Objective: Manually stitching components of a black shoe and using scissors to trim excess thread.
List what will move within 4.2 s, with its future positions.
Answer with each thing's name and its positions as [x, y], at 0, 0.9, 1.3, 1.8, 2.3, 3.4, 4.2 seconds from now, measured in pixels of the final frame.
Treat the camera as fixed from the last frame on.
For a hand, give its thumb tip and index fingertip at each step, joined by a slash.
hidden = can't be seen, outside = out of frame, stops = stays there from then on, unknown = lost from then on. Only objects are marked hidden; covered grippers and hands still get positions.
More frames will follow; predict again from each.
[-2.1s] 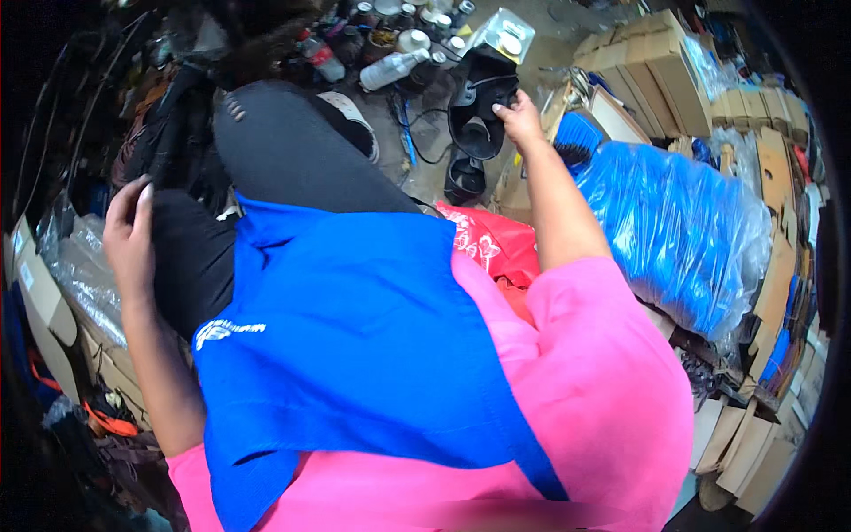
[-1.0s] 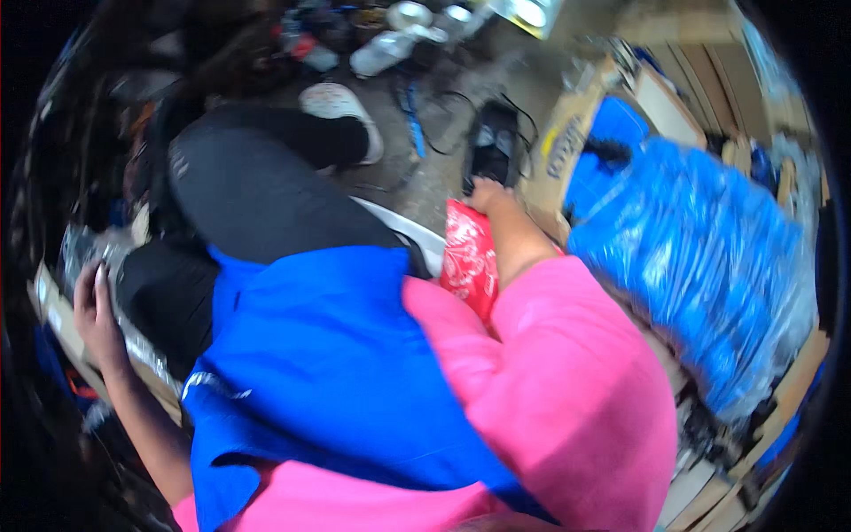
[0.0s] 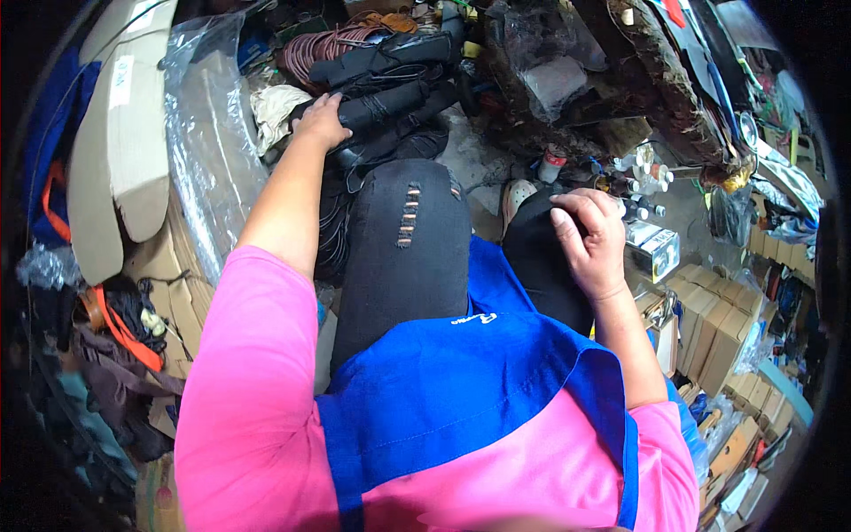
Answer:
black shoe upper with long lace: [376, 110] [372, 213] [498, 331] [420, 235] [513, 121] [560, 242] [532, 262]
left hand: [345, 134]/[333, 93] [341, 243]/[369, 161] [475, 337]/[486, 261] [356, 235]/[346, 196] [338, 166]/[348, 129] [613, 374]/[610, 361] [562, 224]/[572, 200]
right hand: [554, 215]/[560, 204] [579, 215]/[600, 193] [551, 289]/[576, 262] [630, 251]/[621, 233] [774, 321]/[777, 308] [613, 276]/[627, 240] [594, 269]/[613, 192]

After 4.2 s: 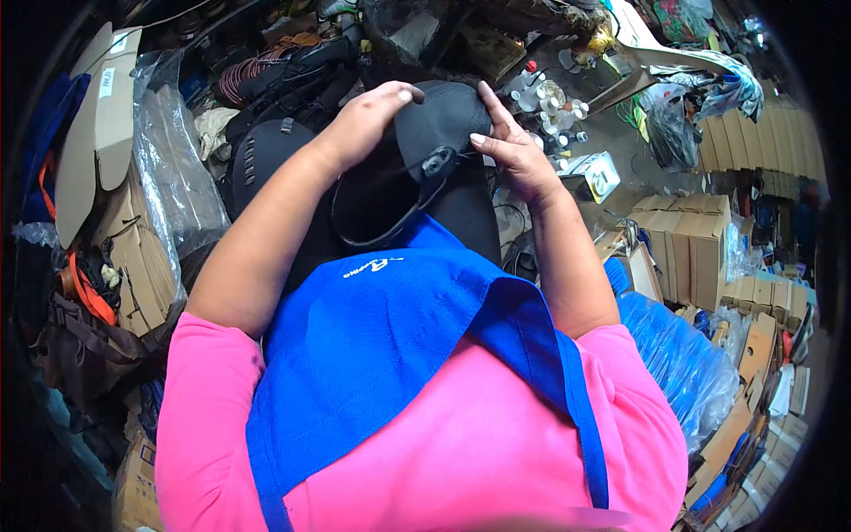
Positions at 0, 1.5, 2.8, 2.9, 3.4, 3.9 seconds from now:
black shoe upper with long lace: [415, 157] [442, 167] [422, 163] [418, 161] [410, 173] [429, 204]
left hand: [416, 104]/[427, 92] [460, 260]/[466, 245] [418, 237]/[414, 151] [414, 245]/[407, 152] [413, 164]/[416, 143] outside
right hand: [474, 143]/[478, 86] [482, 167]/[465, 150] [433, 147]/[453, 155] [430, 146]/[448, 150] [445, 156]/[460, 139] [614, 462]/[592, 473]

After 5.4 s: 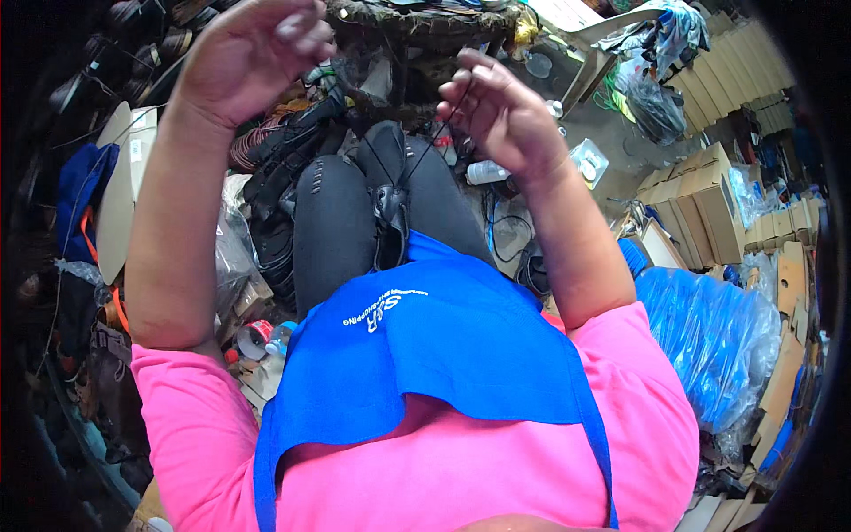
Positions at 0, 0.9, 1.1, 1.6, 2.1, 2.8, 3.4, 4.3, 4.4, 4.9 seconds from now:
left hand: outside [89, 87]/[93, 100] [219, 135]/[200, 158] [273, 182]/[261, 200] [232, 228]/[230, 210] [332, 190]/[328, 184] [399, 225]/[386, 193] [387, 177]/[394, 163] [387, 177]/[398, 166] [378, 179]/[403, 171]
right hand: [487, 70]/[459, 56] [744, 106]/[738, 97] [624, 130]/[610, 123] [459, 202]/[438, 195] [482, 219]/[487, 206] [417, 166]/[418, 148] [398, 171]/[416, 168] [423, 191]/[419, 186] stops

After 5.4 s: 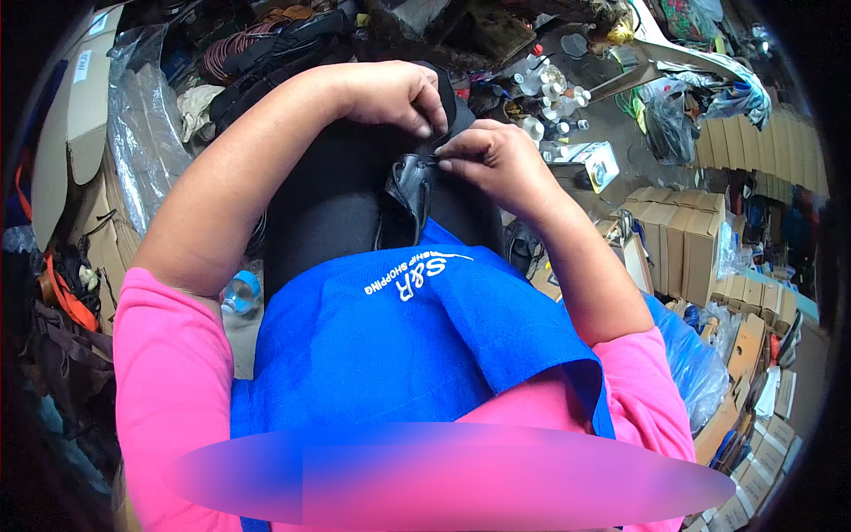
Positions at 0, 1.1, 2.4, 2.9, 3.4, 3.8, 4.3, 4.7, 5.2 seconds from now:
left hand: [414, 139]/[440, 132] [404, 148]/[443, 128] [301, 146]/[323, 123] [367, 154]/[393, 143] [373, 158]/[392, 149] [385, 145]/[398, 138] [373, 147]/[388, 142] [355, 148]/[367, 138] [248, 140]/[255, 128]
right hand: [450, 168]/[445, 156] [456, 171]/[442, 155] [450, 195]/[427, 163] [455, 170]/[431, 160] [456, 166]/[431, 155] [449, 169]/[426, 156] [448, 171]/[428, 152] [450, 178]/[429, 160] [451, 186]/[430, 164]

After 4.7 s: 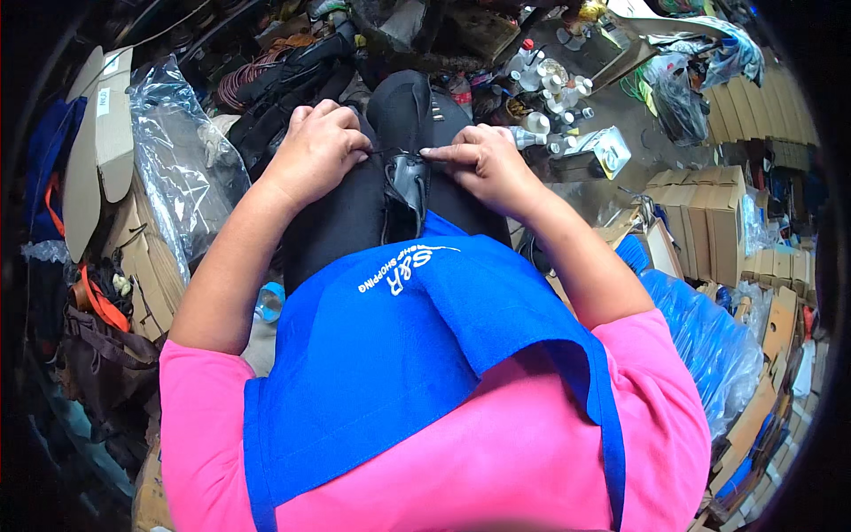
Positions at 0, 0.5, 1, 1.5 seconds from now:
left hand: [357, 156]/[366, 146] [261, 158]/[266, 147] [332, 164]/[339, 155] unknown

